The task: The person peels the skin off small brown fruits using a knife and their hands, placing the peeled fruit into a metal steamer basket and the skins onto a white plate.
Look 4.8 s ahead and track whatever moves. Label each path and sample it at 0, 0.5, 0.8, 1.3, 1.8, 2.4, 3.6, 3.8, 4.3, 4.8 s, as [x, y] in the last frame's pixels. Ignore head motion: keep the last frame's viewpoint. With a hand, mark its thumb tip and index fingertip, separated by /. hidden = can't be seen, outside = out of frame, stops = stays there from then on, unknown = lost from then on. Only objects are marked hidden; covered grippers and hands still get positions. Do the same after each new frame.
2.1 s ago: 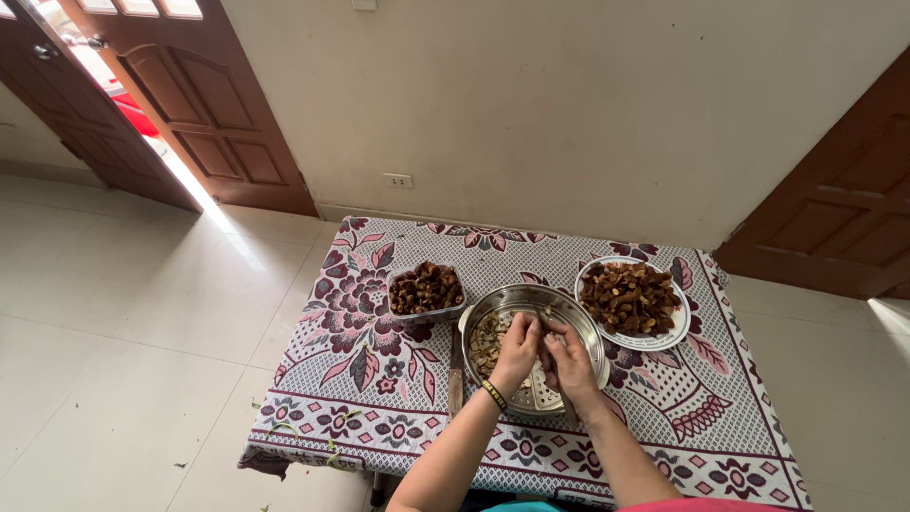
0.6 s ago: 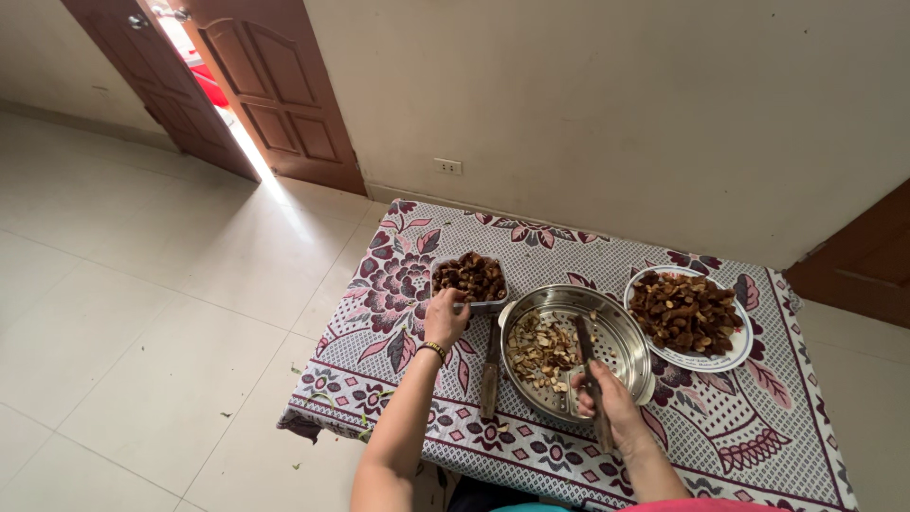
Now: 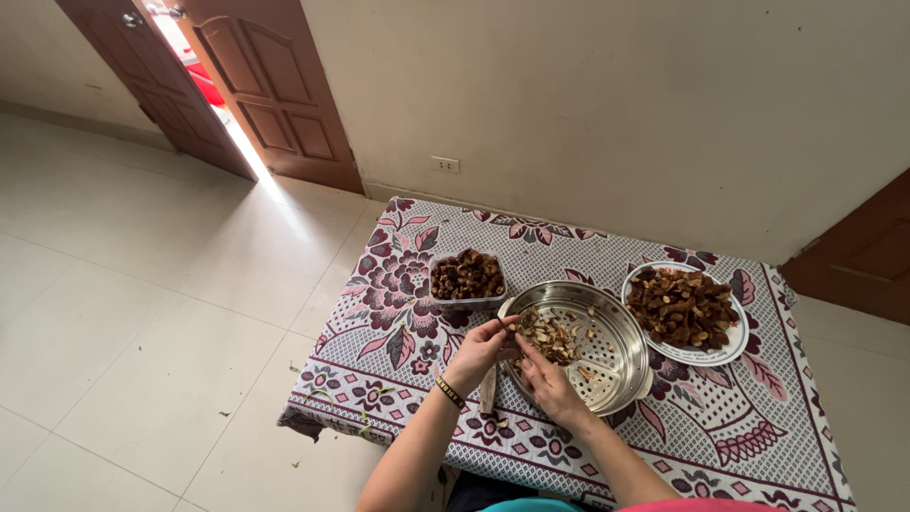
dark-bladed knife with wooden handle: [523, 356] [511, 346] [526, 348] [499, 346] [492, 342] [534, 333] [613, 356] [595, 352] stops
small brown fruit: [509, 329] [499, 345] [499, 335] [487, 340] [478, 338] [527, 326] [572, 340] stops
left hand: [506, 331]/[518, 319] [504, 334]/[515, 339] [489, 336]/[503, 329] [482, 337]/[486, 346] [470, 335]/[474, 331] [524, 319]/[531, 311] [563, 337]/[569, 332] [578, 331]/[584, 340] stops
right hand: [523, 360]/[517, 333] [511, 360]/[506, 337] [529, 337]/[513, 324] [502, 347]/[492, 334] [498, 346]/[488, 327] [535, 349]/[537, 318] [617, 347]/[606, 337] [596, 353]/[593, 332] [590, 355]/[587, 331] [586, 355]/[585, 332]

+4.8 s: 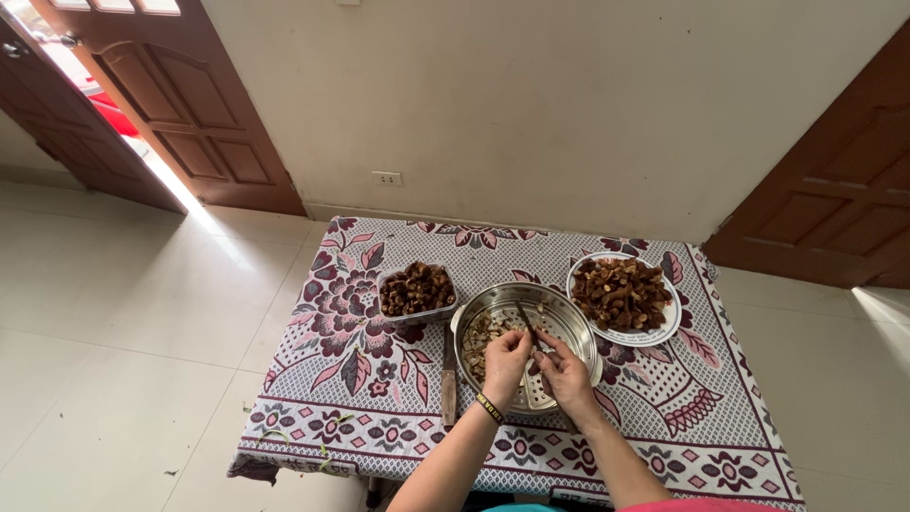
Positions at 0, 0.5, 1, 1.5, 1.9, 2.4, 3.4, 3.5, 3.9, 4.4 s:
dark-bladed knife with wooden handle: [539, 348] [551, 356] [565, 353] [538, 365] [553, 363] [525, 342] [564, 355] [557, 338] [521, 338] [534, 340]
small brown fruit: [529, 338] [525, 336] [512, 328] [519, 325] [527, 341] [519, 342] [517, 337] [517, 335] [519, 339] [530, 342]
left hand: [528, 334]/[534, 342] [526, 337]/[528, 336] [514, 326]/[515, 337] [517, 329]/[517, 315] [519, 333]/[525, 341] [517, 335]/[524, 334] [513, 335]/[519, 334] [511, 333]/[518, 332] [517, 331]/[523, 332] [525, 335]/[531, 337]
right hand: [537, 355]/[534, 332] [553, 346]/[537, 334] [567, 344]/[556, 331] [544, 358]/[528, 339] [556, 351]/[536, 344] [533, 365]/[531, 334] [565, 344]/[557, 327] [555, 351]/[550, 325] [531, 362]/[529, 329] [538, 352]/[531, 337]

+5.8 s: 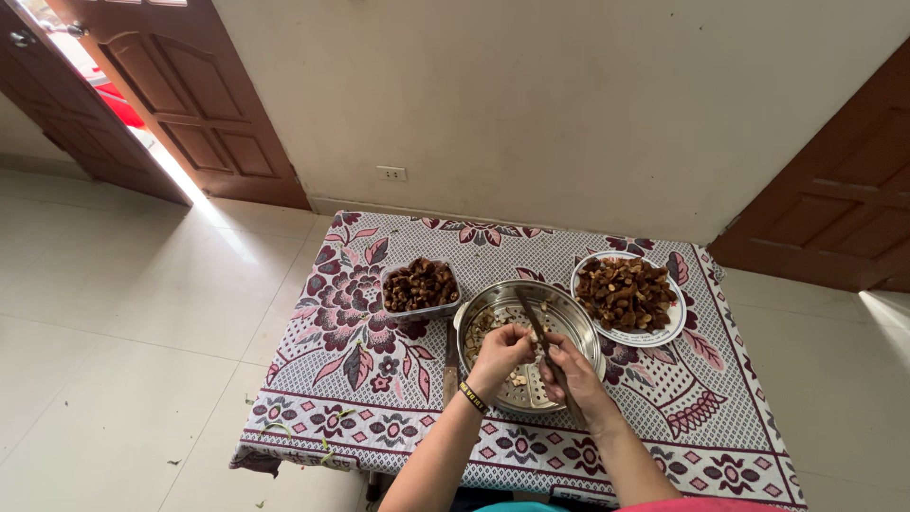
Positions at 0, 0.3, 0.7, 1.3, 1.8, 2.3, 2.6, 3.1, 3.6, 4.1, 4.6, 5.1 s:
dark-bladed knife with wooden handle: [547, 348] [566, 349] [528, 341] [540, 345] [549, 349] [570, 350] [534, 339] [536, 336] [552, 352] [545, 355] [557, 362] [554, 362]
left hand: [532, 336]/[532, 340] [515, 331]/[520, 332] [519, 331]/[527, 333] [529, 338]/[531, 338] [529, 332]/[533, 338] [512, 324]/[520, 323] [517, 324]/[516, 313] [526, 329]/[519, 312] [520, 323]/[509, 307] [523, 326]/[506, 308] [514, 338]/[516, 335] [435, 301]/[436, 295]
right hand: [552, 349]/[537, 339] [568, 343]/[559, 328] [536, 363]/[533, 329] [542, 350]/[532, 341] [553, 346]/[541, 335] [570, 352]/[569, 327] [542, 357]/[538, 329] [536, 352]/[535, 327] [553, 347]/[546, 324] [546, 347]/[532, 328] [562, 354]/[552, 335] [558, 353]/[546, 359]

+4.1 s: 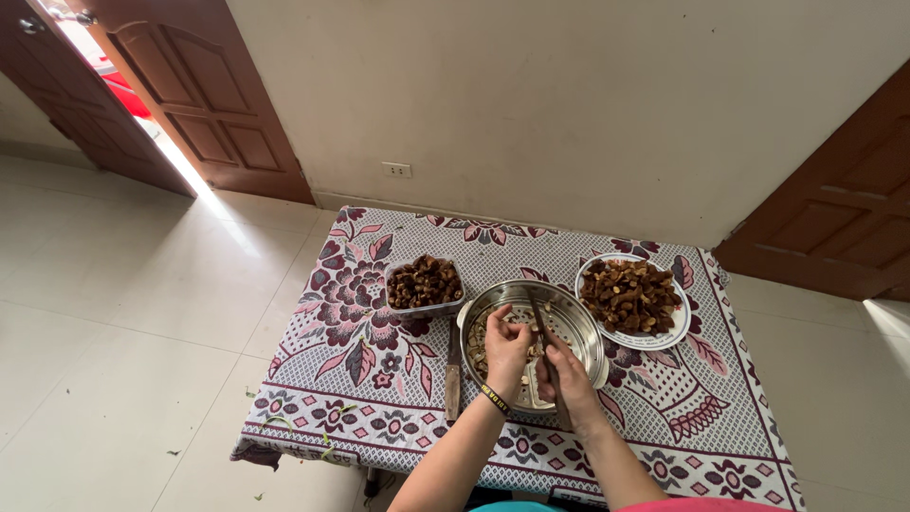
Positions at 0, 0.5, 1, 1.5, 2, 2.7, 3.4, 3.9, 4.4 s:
dark-bladed knife with wooden handle: [549, 356] [560, 363] [558, 363] [554, 368] [529, 355] [531, 344] [559, 351] [529, 345] [560, 351]
small brown fruit: hidden hidden hidden [443, 293] [514, 334] [518, 339] stops
left hand: [527, 327]/[510, 309] [517, 339]/[520, 335] [439, 300]/[440, 294] [446, 291]/[445, 287] [514, 329]/[517, 329] [523, 335]/[530, 335] stops
right hand: [550, 347]/[536, 329] [565, 355]/[556, 336] [561, 354]/[550, 359] [562, 359]/[543, 349] [537, 366]/[527, 336] [533, 369]/[538, 333] [562, 348]/[549, 331] [531, 364]/[532, 334] [562, 346]/[557, 329]

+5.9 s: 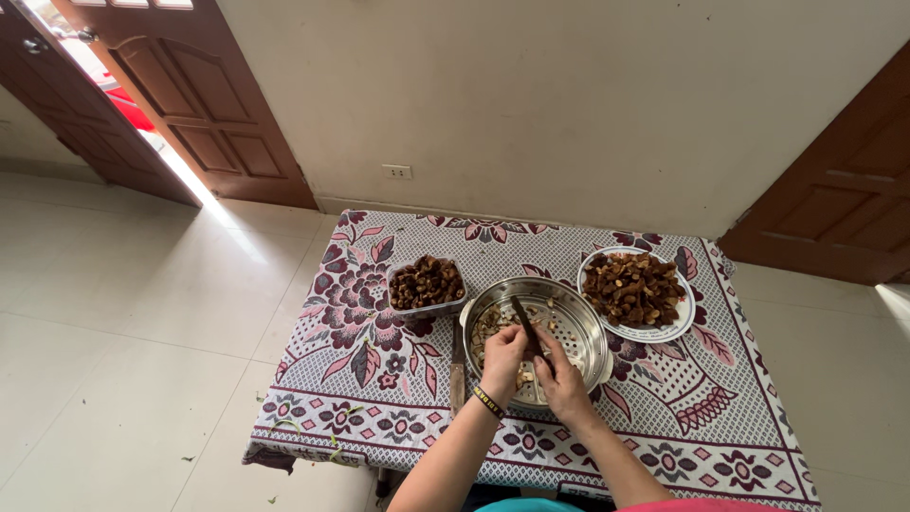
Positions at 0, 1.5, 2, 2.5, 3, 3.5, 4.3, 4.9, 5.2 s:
dark-bladed knife with wooden handle: [532, 337] [557, 345] [533, 337] [548, 347] [555, 343] [533, 336] [553, 339] [534, 338] [534, 338]
left hand: [526, 329]/[534, 331] [530, 329]/[537, 330] [526, 326]/[537, 329] [536, 332]/[540, 334] [535, 331]/[539, 328] [529, 326]/[525, 317] [527, 328]/[518, 315] [526, 330]/[515, 309] [525, 330]/[512, 308]
right hand: [535, 358]/[535, 330] [562, 342]/[551, 332] [539, 360]/[537, 327] [552, 346]/[542, 339] [556, 349]/[552, 321] [540, 362]/[540, 329] [552, 356]/[548, 327] [541, 359]/[539, 331] [541, 358]/[539, 331]

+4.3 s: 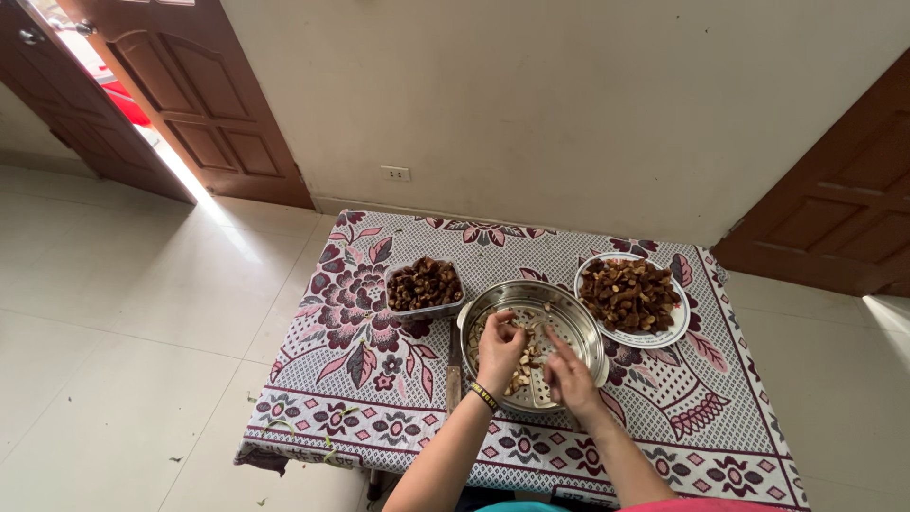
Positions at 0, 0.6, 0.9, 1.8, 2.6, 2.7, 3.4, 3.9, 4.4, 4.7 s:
dark-bladed knife with wooden handle: [549, 341] [530, 340] [529, 340] [551, 351] [556, 361] [554, 360] [540, 365] [494, 352] [502, 358] [522, 352]
small brown fruit: hidden hidden hidden hidden hidden hidden [411, 292] [476, 333] [488, 343] [511, 347]
left hand: [522, 330]/[514, 317] [522, 331]/[511, 311] [521, 332]/[509, 309] [527, 337]/[517, 310] [424, 299]/[425, 298] [398, 295]/[399, 296] [413, 295]/[416, 288] [466, 331]/[477, 329] [495, 338]/[502, 339] [502, 340]/[510, 342]
right hand: [548, 357]/[544, 329] [536, 361]/[535, 333] [536, 359]/[535, 333] [553, 345]/[544, 338] [558, 358]/[550, 340] [559, 359]/[554, 342] [542, 363]/[533, 344] [498, 365]/[490, 332] [509, 381]/[506, 343] [531, 364]/[516, 346]

